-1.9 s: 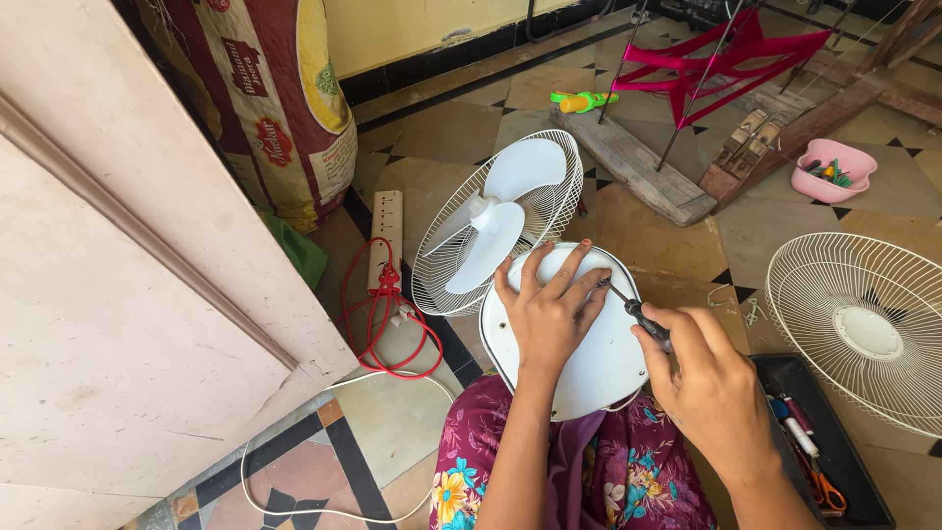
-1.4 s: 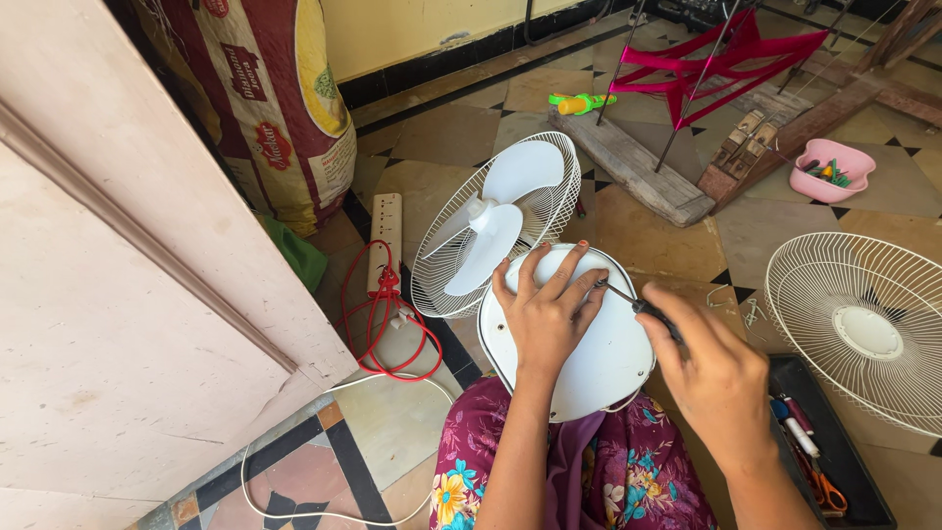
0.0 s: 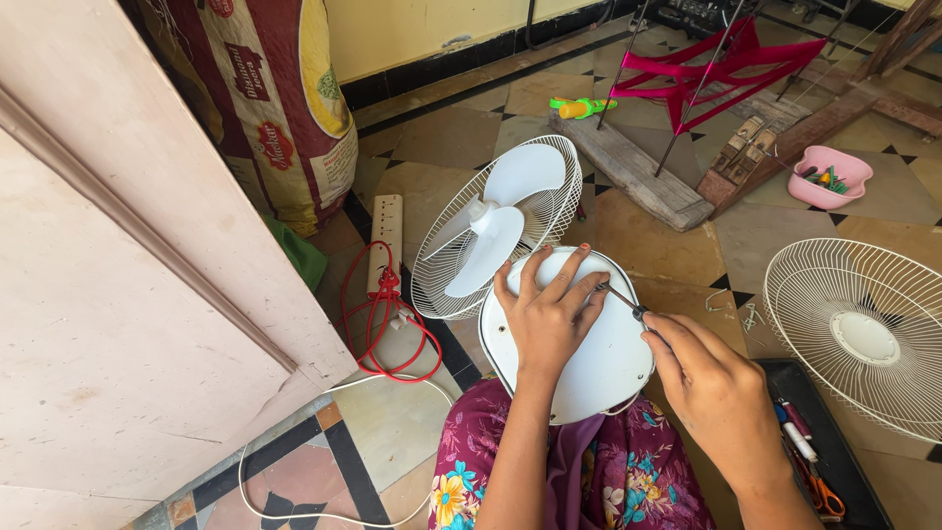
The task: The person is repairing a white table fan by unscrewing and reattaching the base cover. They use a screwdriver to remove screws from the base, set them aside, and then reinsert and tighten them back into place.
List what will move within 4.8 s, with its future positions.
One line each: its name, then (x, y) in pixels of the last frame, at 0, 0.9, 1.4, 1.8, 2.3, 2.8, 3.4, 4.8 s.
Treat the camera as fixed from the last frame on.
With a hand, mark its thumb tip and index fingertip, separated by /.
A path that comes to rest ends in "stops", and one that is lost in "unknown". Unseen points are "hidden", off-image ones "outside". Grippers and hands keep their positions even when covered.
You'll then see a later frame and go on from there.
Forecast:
right hand: (649, 340)/(655, 316) (637, 336)/(654, 314) (640, 337)/(653, 318) (638, 337)/(654, 323) (637, 340)/(650, 325) (629, 331)/(647, 320) (634, 325)/(661, 322) (655, 335)/(668, 318)

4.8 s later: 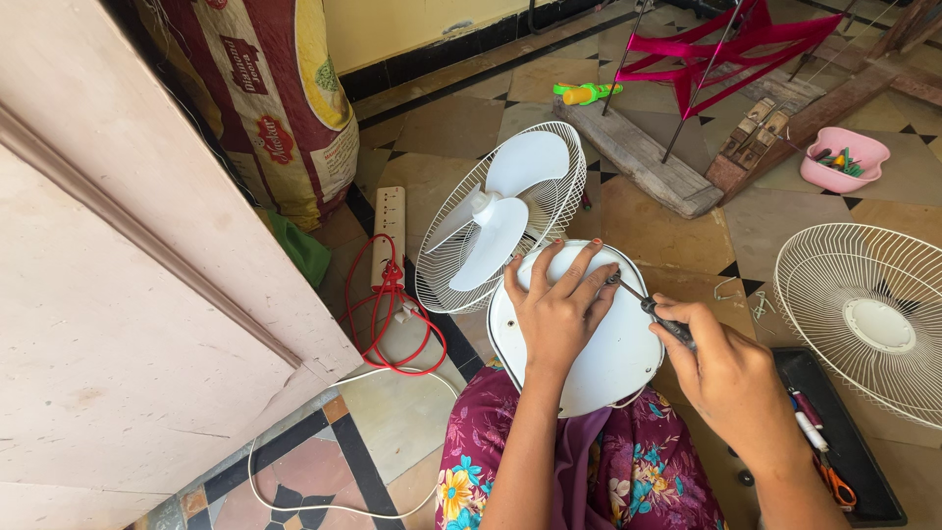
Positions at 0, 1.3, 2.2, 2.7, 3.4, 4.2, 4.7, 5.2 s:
black-handled screwdriver: (652, 309) (645, 311) (657, 309) (655, 311) (643, 308) (633, 304) stops
right hand: (662, 335)/(676, 317) (645, 326)/(663, 318) (661, 323)/(679, 312) (656, 323)/(672, 305) (642, 326)/(650, 311) (662, 337)/(642, 297) (657, 324)/(645, 290) (666, 324)/(645, 287)

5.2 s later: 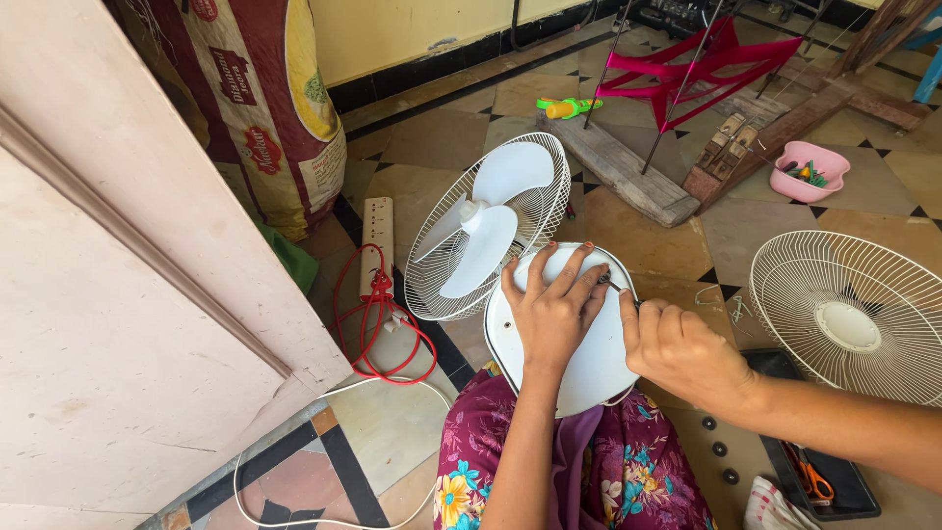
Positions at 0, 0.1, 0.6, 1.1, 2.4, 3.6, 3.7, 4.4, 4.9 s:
white table fan: (562, 315) (562, 315) (562, 316) (561, 315) (561, 317) (574, 321) (580, 317) (590, 306) (577, 302)
black-handled screwdriver: (627, 297) (625, 295) (626, 291) (623, 293) (622, 293) (658, 297) (668, 301) (754, 359) (703, 405)
black rubber foot with screw: (603, 277) (603, 276) (603, 277) (601, 277) (602, 279) (633, 279) stops
left hand: (603, 283)/(599, 267) (604, 283)/(599, 266) (605, 284)/(599, 268) (602, 283)/(596, 267) (602, 286)/(597, 268) (601, 303)/(610, 286) (587, 306)/(595, 286) (615, 373)/(626, 344) (673, 413)/(671, 377)
right hand: (659, 319)/(638, 282) (658, 319)/(643, 284) (659, 316)/(646, 291) (661, 324)/(654, 300) (664, 323)/(639, 283) (631, 316)/(645, 304) (637, 314)/(652, 305) (735, 358)/(742, 357) (694, 407)/(699, 401)

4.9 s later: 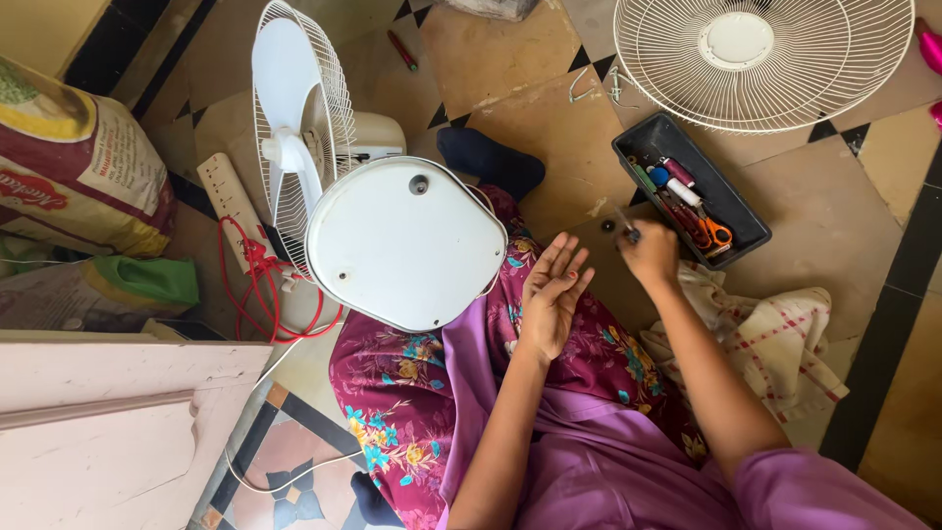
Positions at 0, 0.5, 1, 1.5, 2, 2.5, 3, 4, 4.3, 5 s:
white table fan: (395, 233) (395, 233) (395, 233) (395, 233) (395, 233) (425, 218) (410, 190) (427, 186) (421, 189) (416, 182)
black-handled screwdriver: (629, 230) (611, 222) (630, 207) (520, 267) (503, 304) (559, 182) (527, 146) (560, 145) (573, 177) (482, 285)
black rubber foot with screw: (608, 225) (605, 222) (601, 218) (482, 300) (456, 312) (534, 199) (519, 163) (546, 163) (545, 187) (462, 301)
left hand: (572, 278)/(564, 237) (572, 282)/(571, 244) (564, 265)/(560, 235) (478, 311)/(464, 296) (444, 333)/(437, 321) (421, 304)/(386, 295) (396, 276)/(375, 255) (429, 292)/(379, 256) (424, 300)/(395, 260) (420, 291)/(399, 260)
right hand: (620, 236)/(624, 227) (605, 233)/(614, 216) (605, 231)/(603, 208) (493, 309)/(487, 290) (470, 315)/(465, 298) (540, 201)/(531, 189) (525, 165)/(520, 167) (552, 162)/(544, 163) (554, 193)/(552, 188) (473, 304)/(468, 289)

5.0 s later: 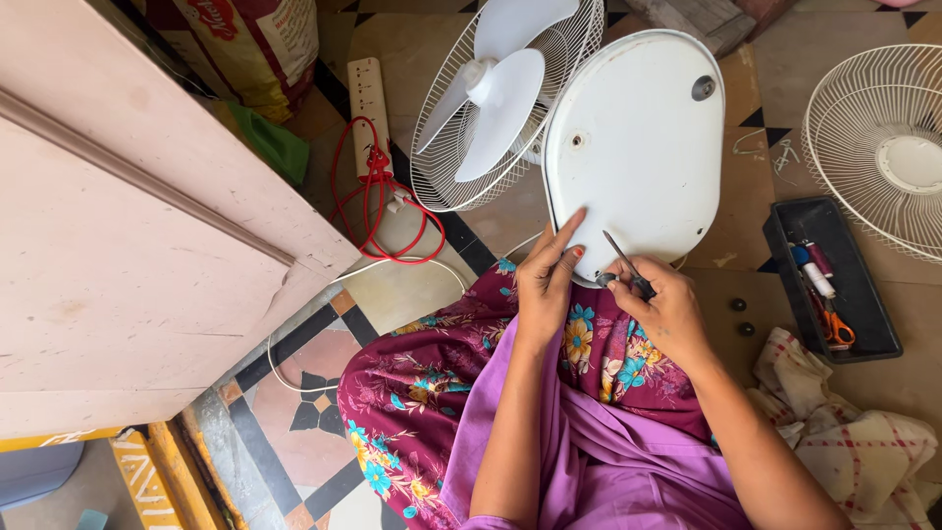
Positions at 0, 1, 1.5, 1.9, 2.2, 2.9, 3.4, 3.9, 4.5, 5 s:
black-handled screwdriver: (631, 271) (632, 268) (633, 274) (641, 268) (659, 262) (663, 326) (656, 326) (640, 320) stops
left hand: (581, 250)/(578, 213) (595, 283)/(581, 215) (593, 295)/(593, 227) (602, 294)/(603, 266) stops
right hand: (614, 285)/(614, 270) (609, 281)/(616, 272) (611, 282)/(611, 269) (614, 282)/(619, 276) (655, 288)/(636, 274) (664, 338)/(672, 320) (655, 339)/(662, 324) (643, 348)/(648, 330) (649, 336)/(653, 317) (643, 335)/(650, 321)

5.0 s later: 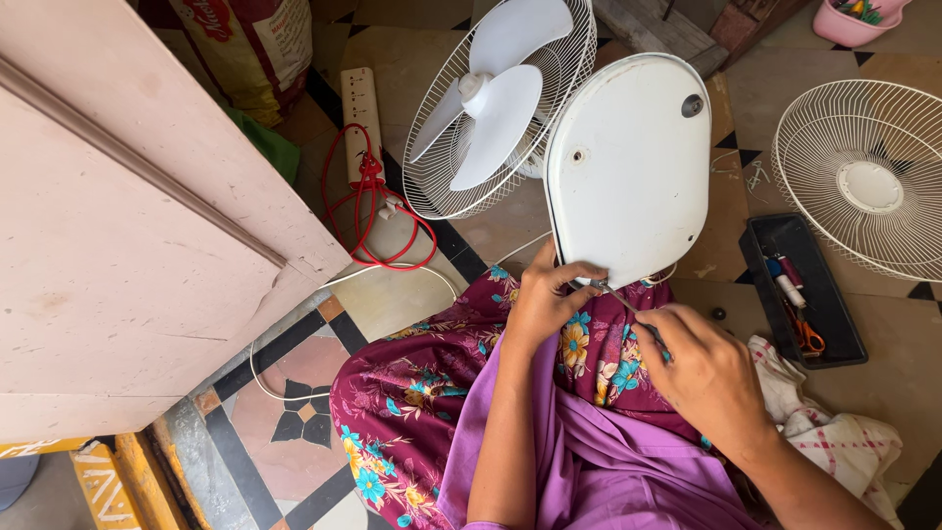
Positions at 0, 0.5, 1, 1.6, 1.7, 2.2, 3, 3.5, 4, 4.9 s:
right hand: (640, 332)/(647, 319) (643, 339)/(647, 318) (642, 337)/(649, 325) (648, 336)/(655, 321) (647, 336)/(651, 318) (648, 348)/(650, 321) (647, 348)/(652, 321) (650, 349)/(655, 322) (646, 345)/(656, 319) (654, 343)/(658, 320)

